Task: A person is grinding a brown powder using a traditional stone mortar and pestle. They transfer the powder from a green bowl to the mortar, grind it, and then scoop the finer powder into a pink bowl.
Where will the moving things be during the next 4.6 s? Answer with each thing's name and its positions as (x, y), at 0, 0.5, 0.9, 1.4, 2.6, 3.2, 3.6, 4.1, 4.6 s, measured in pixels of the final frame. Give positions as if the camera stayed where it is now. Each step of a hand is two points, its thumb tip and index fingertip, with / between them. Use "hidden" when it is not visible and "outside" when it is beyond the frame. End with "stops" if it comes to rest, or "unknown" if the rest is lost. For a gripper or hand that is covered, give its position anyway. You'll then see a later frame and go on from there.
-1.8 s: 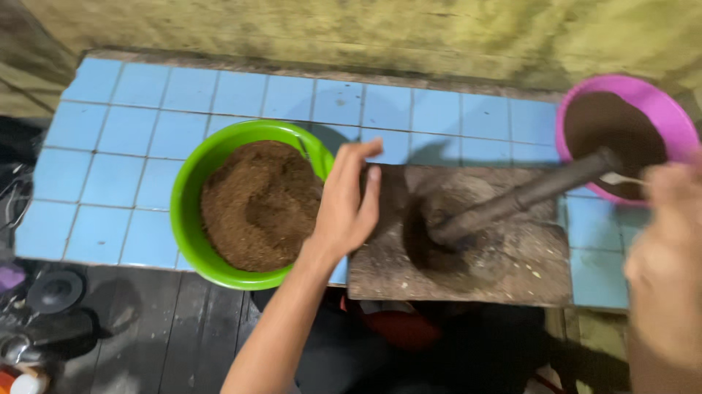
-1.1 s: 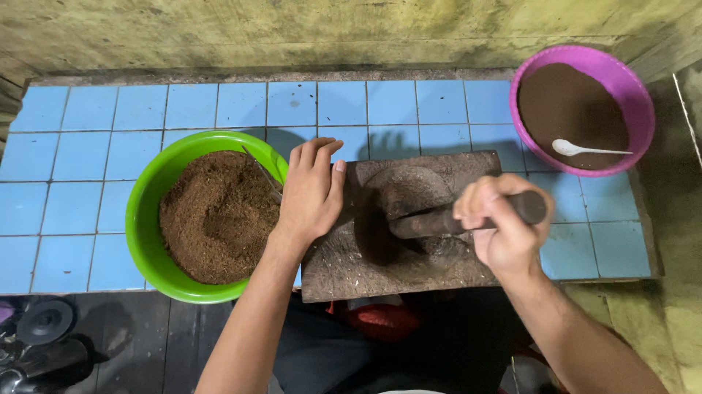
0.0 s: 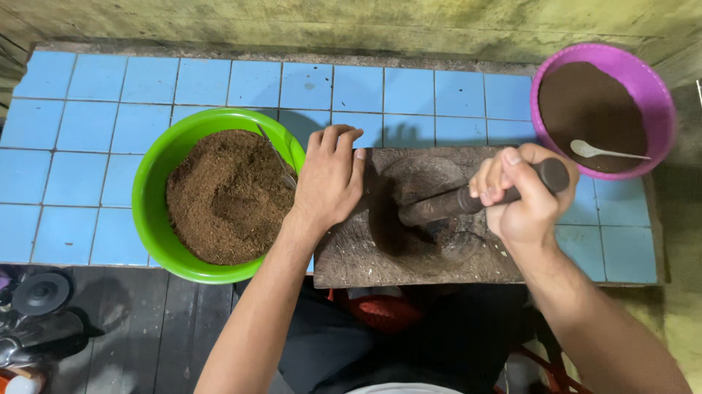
long dark pestle: (480, 196) (483, 221) (518, 207) (491, 216) (488, 211) (602, 231) (469, 211) (497, 213) (485, 203)
right hand: (502, 155)/(501, 187) (502, 194)/(496, 224) (576, 173)/(570, 200) (515, 182)/(513, 214) (519, 195)/(496, 189) outside (491, 224)/(459, 175) (547, 190)/(544, 214) (513, 166)/(513, 199)

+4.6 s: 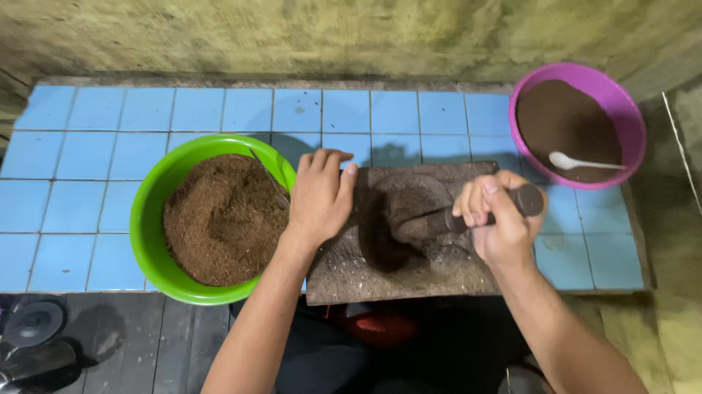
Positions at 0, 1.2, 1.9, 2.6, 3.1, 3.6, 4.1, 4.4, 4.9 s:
long dark pestle: (465, 216) (463, 236) (474, 233) (546, 235) (483, 238) (531, 228) (479, 239) (546, 251) (480, 238)
right hand: (486, 181)/(488, 212) (494, 208)/(483, 239) (491, 200)/(487, 233) (653, 211)/(632, 248) (524, 211)/(518, 239) (615, 219)/(580, 238) (516, 215)/(503, 240) (660, 242)/(620, 269) (505, 201)/(498, 232)

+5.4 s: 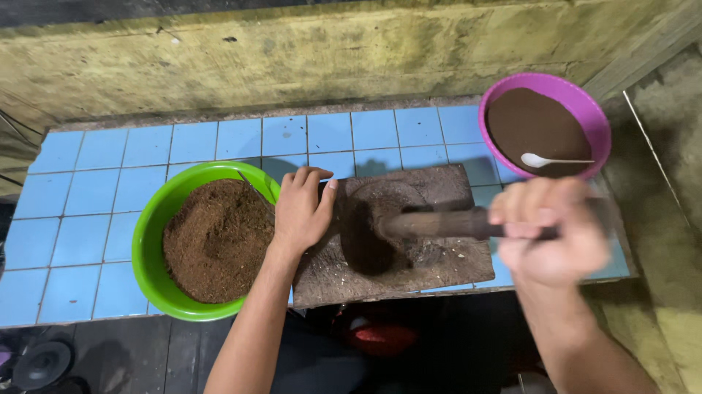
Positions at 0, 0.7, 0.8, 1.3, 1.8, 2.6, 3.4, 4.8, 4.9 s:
long dark pestle: (489, 223) (438, 244) (443, 245) (434, 228) (462, 237) (437, 237) (435, 241) (461, 242) (481, 245)
right hand: (550, 201)/(541, 225) (462, 218)/(452, 245) (468, 220)/(461, 248) (451, 208)/(450, 238) (511, 218)/(502, 237) (471, 220)/(467, 242) (463, 224)/(460, 248) (517, 230)/(512, 252) (557, 244)/(548, 268)

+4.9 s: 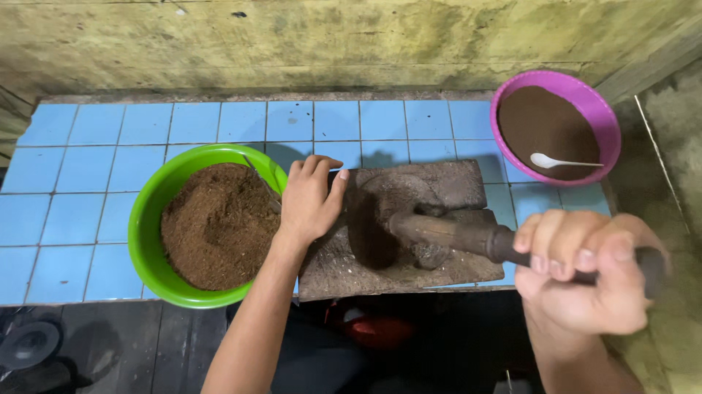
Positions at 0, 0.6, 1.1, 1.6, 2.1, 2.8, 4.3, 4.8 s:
long dark pestle: (509, 245) (453, 233) (484, 240) (447, 243) (455, 224) (505, 221) (450, 245) (519, 234)
right hand: (594, 248)/(581, 272) (486, 205)/(481, 233) (559, 262)/(524, 260) (473, 233)/(466, 251) (504, 203)/(503, 222) (583, 201)/(579, 224) (470, 227)/(469, 252) (622, 230)/(607, 253)

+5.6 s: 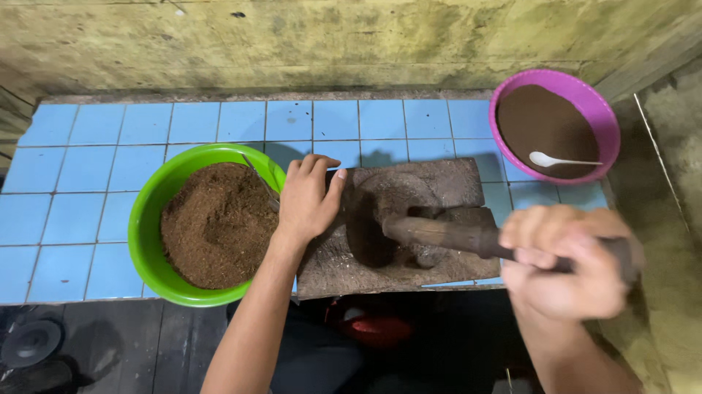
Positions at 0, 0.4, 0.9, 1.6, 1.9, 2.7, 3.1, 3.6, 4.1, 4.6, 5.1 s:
long dark pestle: (496, 243) (432, 248) (499, 246) (447, 238) (511, 241) (469, 247) (481, 226) (454, 241) (437, 224) (446, 235) (446, 226)
right hand: (565, 240)/(562, 250) (441, 244)/(451, 273) (566, 245)/(565, 256) (466, 223)/(469, 236) (583, 254)/(575, 259) (510, 227)/(497, 253) (508, 208)/(498, 238) (485, 221)/(477, 248) (468, 215)/(462, 241) (472, 214)/(469, 238) (494, 215)/(493, 236)

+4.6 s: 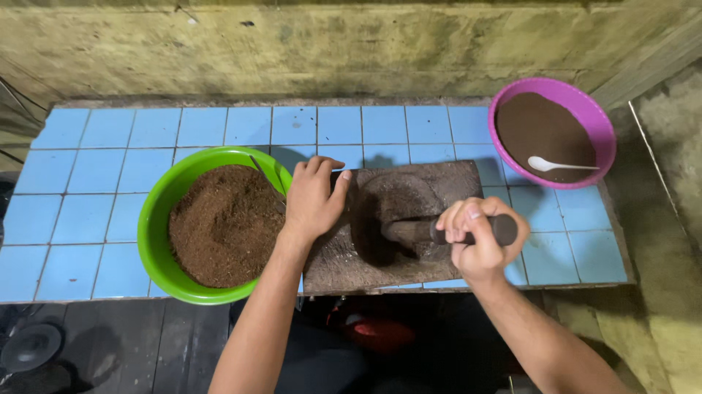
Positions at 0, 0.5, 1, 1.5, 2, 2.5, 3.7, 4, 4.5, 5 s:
long dark pestle: (448, 231) (447, 222) (462, 234) (450, 223) (456, 234) (447, 225) (492, 213) (447, 217) (502, 236) (454, 220)
right hand: (472, 210)/(469, 234) (493, 211)/(491, 231) (494, 214)/(493, 233) (473, 202)/(474, 224) (483, 213)/(482, 234) (470, 208)/(460, 228) (545, 188)/(535, 213) (470, 189)/(469, 217) (579, 232)/(574, 247) (482, 193)/(484, 218)

